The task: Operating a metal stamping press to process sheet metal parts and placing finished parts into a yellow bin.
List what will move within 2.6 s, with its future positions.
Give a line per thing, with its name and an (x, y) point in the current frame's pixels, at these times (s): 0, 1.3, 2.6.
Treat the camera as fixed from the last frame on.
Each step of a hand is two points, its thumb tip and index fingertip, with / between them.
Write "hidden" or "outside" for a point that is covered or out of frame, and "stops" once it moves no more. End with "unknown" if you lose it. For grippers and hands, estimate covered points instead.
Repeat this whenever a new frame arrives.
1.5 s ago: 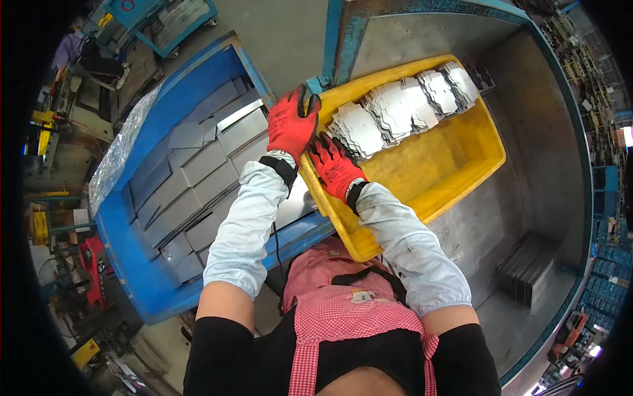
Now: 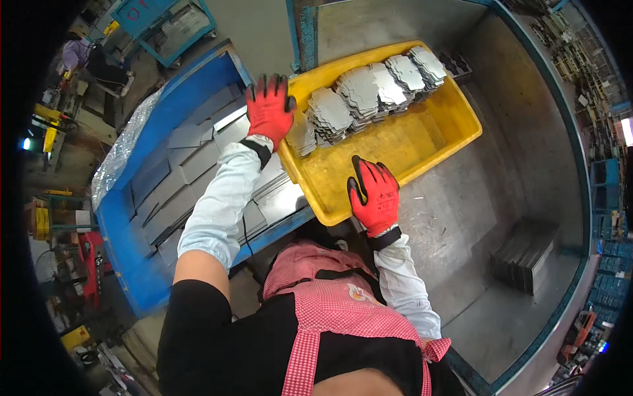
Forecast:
left hand: (291, 101)/(281, 80) (291, 139)/(288, 116) (288, 103)/(285, 81)
right hand: (353, 184)/(360, 159) (341, 183)/(347, 161) (312, 174)/(310, 161)

